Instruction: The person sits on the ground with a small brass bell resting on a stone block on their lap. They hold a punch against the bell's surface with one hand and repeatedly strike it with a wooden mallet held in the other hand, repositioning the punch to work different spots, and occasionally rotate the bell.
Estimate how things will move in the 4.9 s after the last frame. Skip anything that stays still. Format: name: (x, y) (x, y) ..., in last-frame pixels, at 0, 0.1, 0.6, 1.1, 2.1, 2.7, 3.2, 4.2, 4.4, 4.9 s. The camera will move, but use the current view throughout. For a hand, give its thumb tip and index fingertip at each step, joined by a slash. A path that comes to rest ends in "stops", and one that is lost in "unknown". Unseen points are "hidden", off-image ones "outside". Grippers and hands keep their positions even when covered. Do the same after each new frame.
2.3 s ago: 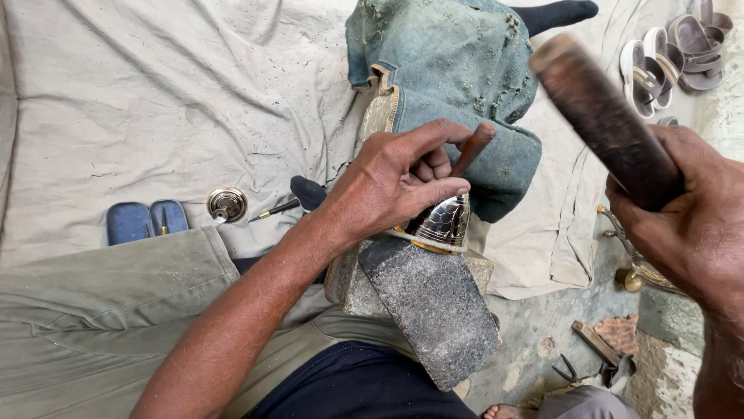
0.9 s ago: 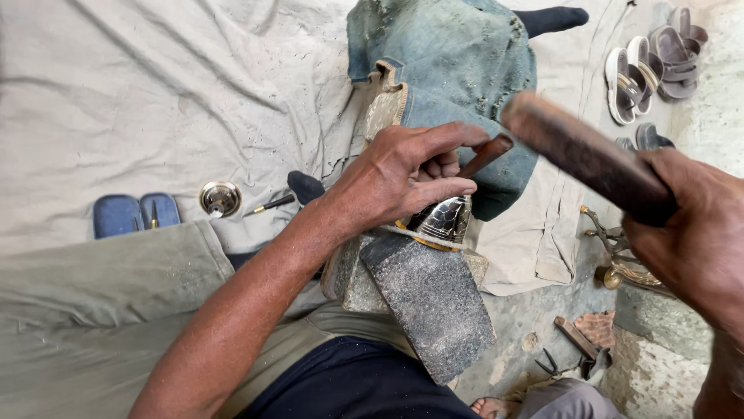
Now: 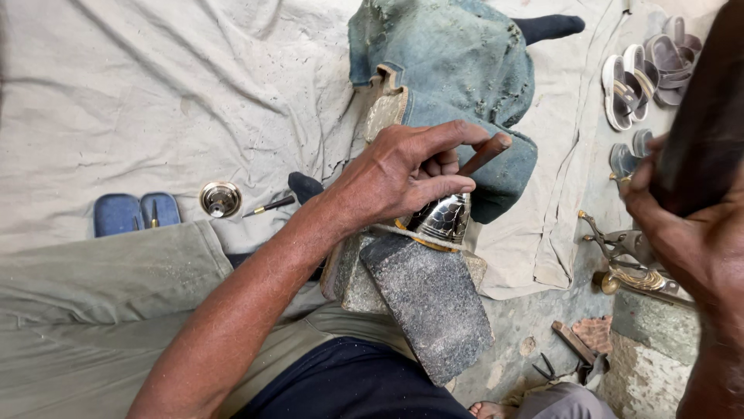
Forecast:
dark wooden mallet: (704, 128) (596, 162) (628, 117) (588, 150) (643, 129) (688, 121) (702, 168) (651, 132) (695, 147) (674, 124)
brown punch: (479, 159) (478, 161) (475, 147) (479, 151) (476, 150) (481, 151) (477, 149) (479, 155) (477, 149) (463, 148)
left hand: (472, 191)/(495, 141) (466, 193)/(491, 140) (472, 179)/(479, 128) (469, 185)/(484, 132) (470, 180)/(485, 128) (473, 183)/(488, 130) (471, 181)/(484, 132) (470, 188)/(488, 137) (469, 180)/(486, 128) (462, 187)/(468, 134)
right hand: (617, 181)/(636, 147) (625, 209)/(628, 177) (613, 183)/(629, 158) (613, 194)/(618, 166) (613, 171)/(625, 145) (619, 185)/(641, 161) (627, 180)/(663, 143) (618, 175)/(638, 143) (614, 171)/(648, 128) (594, 188)/(617, 155)

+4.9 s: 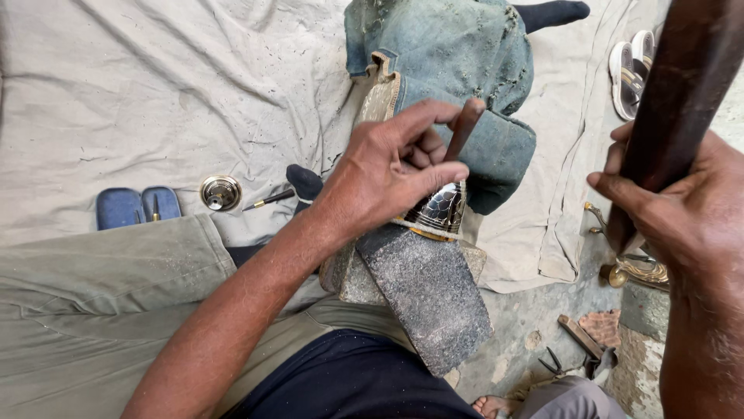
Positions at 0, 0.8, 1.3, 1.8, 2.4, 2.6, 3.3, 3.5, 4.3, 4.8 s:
dark wooden mallet: (679, 107) (616, 138) (659, 112) (702, 120) (609, 137) (705, 111) (601, 115) (575, 139) (695, 99) (706, 111)
brown punch: (459, 136) (470, 157) (471, 155) (475, 155) (472, 152) (468, 152) (469, 148) (466, 150) (464, 146) (464, 153)
left hand: (458, 176)/(464, 121) (459, 191)/(471, 140) (462, 189)/(478, 138) (467, 188)/(483, 135) (458, 186)/(476, 137) (459, 183)/(476, 134) (460, 184)/(469, 132) (457, 185)/(467, 136) (461, 182)/(467, 127) (462, 186)/(466, 141)
right hand: (595, 175)/(620, 140) (628, 186)/(631, 155) (626, 182)/(634, 160) (610, 167)/(627, 139) (615, 187)/(619, 161) (607, 170)/(636, 129) (608, 163)/(616, 127) (616, 181)/(612, 146) (611, 149)/(633, 115) (617, 169)/(644, 151)

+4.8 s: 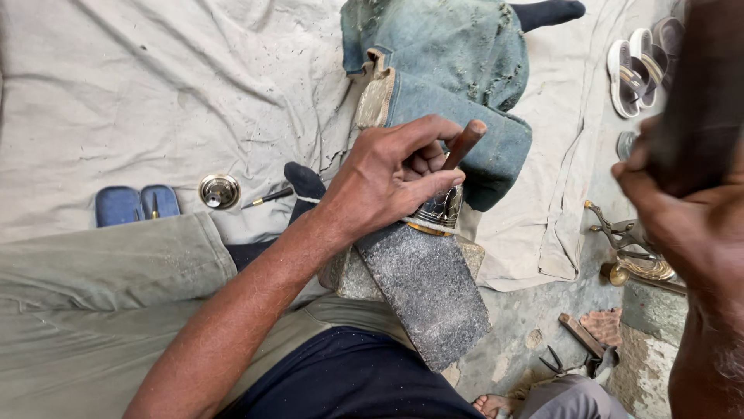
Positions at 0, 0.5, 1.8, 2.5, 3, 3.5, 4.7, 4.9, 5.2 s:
dark wooden mallet: (700, 105) (575, 107) (670, 122) hidden hidden hidden hidden hidden hidden
brown punch: (459, 149) (460, 146) (467, 157) (357, 185) hidden hidden hidden hidden hidden
engraved brass bell: (436, 203) (436, 203) (436, 203) (436, 203) (450, 196) (445, 197) (439, 202) (452, 204) (456, 203)
pale cord loop: (425, 225) (425, 225) (425, 225) (425, 225) (425, 225) (425, 225) (398, 195) (413, 196) (413, 196)
left hand: (458, 182)/(461, 137) (457, 184)/(464, 125) (455, 188)/(475, 139) (384, 205)/(369, 180) (424, 208)/(394, 139) (392, 192)/(397, 140) (388, 238)/(399, 160) (389, 236)/(402, 153) (396, 226)/(401, 135)
right hand: (613, 164)/(639, 146) (590, 154)/(602, 140) (600, 190)/(626, 174) (472, 253)/(467, 244) (411, 214)/(420, 164) (398, 223)/(411, 187) (405, 195)/(410, 188) (465, 142)/(464, 125) (419, 93)/(431, 85)

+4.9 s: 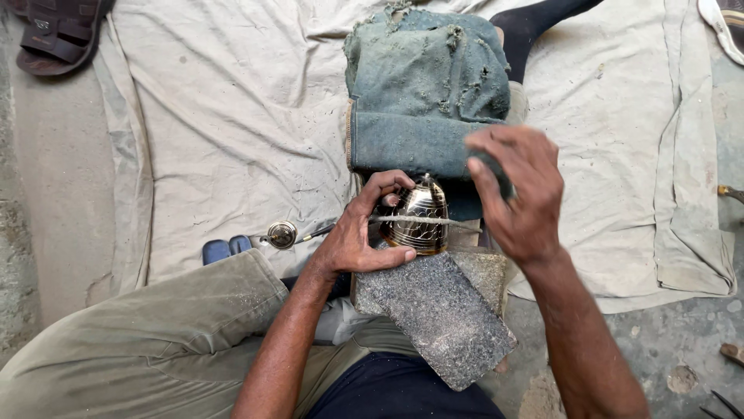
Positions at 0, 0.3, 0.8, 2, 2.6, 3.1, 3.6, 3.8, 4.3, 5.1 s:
dark wooden mallet: hidden hidden hidden hidden hidden hidden hidden hidden (649, 235) (592, 128)
brown punch: hidden hidden hidden hidden hidden (369, 258) (373, 202) (374, 175) (430, 177) (432, 169)
pale cord loop: (413, 219) (413, 219) (413, 219) (418, 230) (403, 234) (423, 236) stops
left hand: (417, 256)/(416, 178) (420, 246)/(410, 163) (424, 245)/(415, 165) (400, 250)/(394, 224) (397, 244)/(382, 224) (398, 246)/(397, 227) (373, 238)/(373, 216) (394, 192)/(393, 179) (435, 208)/(434, 163) (439, 206)/(434, 154)
right hand: (468, 156)/(466, 140) (421, 122)/(436, 112) (453, 187)/(446, 97) (407, 238)/(421, 189) (402, 244)/(400, 217) (459, 244)/(471, 196) (461, 309)/(489, 248) (473, 308)/(501, 252) (562, 276)/(586, 256) (591, 196)/(604, 147)

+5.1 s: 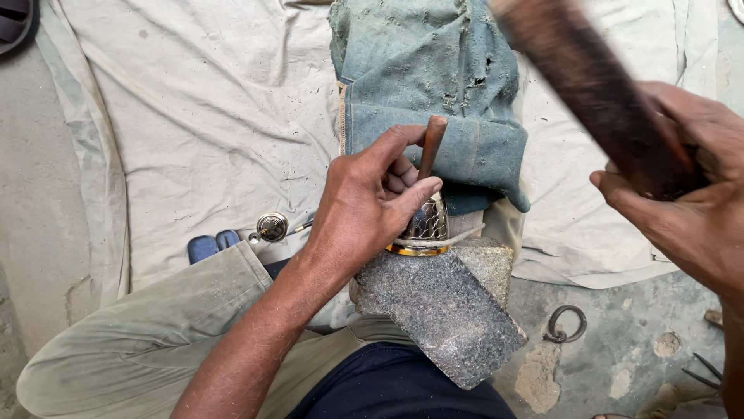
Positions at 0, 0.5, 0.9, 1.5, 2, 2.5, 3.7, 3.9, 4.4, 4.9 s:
dark wooden mallet: (604, 102) (588, 110) (592, 87) (604, 93) (678, 146) (572, 167) (593, 200) (605, 204) (632, 190) (619, 194)
brown punch: (429, 152) (442, 149) (444, 149) (441, 144) (446, 193) (442, 185) (460, 195) (463, 197) (468, 201) (429, 173)
left hand: (437, 193)/(432, 136) (444, 186)/(443, 126) (444, 186)/(446, 127) (441, 181)/(442, 127) (448, 225)/(452, 174) (444, 215)/(444, 160) (456, 221)/(470, 171) (453, 226)/(469, 174) (456, 229)/(478, 177) (435, 205)/(432, 151)
right hand: (599, 177)/(617, 124) (600, 174)/(602, 108) (592, 158)/(588, 97) (601, 159)/(608, 113) (604, 177)/(635, 94) (583, 222)/(579, 150) (589, 240)/(605, 200) (591, 245)/(609, 211) (592, 244)/(615, 203) (585, 229)/(590, 181)

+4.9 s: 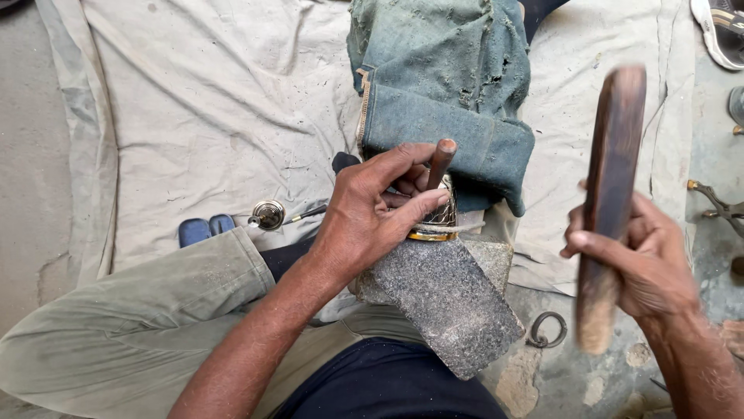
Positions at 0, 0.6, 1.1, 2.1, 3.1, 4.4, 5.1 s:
dark wooden mallet: (609, 204) (579, 81) (679, 64) (589, 135) (648, 55) (653, 96) (641, 154)
brown punch: (438, 169) (440, 162) (448, 165) (457, 163) (448, 159) (473, 167) (479, 170)
left hand: (442, 201)/(443, 148) (446, 196)/(440, 141) (453, 200)/(446, 146) (459, 197)/(457, 141) (456, 191)/(446, 134) (470, 201)/(472, 144) (475, 202)/(486, 142)
right hand: (577, 235)/(583, 191) (620, 154)/(606, 106) (632, 148)/(628, 97) (646, 166)/(626, 114) (621, 140)/(628, 93) (627, 163)/(651, 133) (655, 188)/(675, 165)

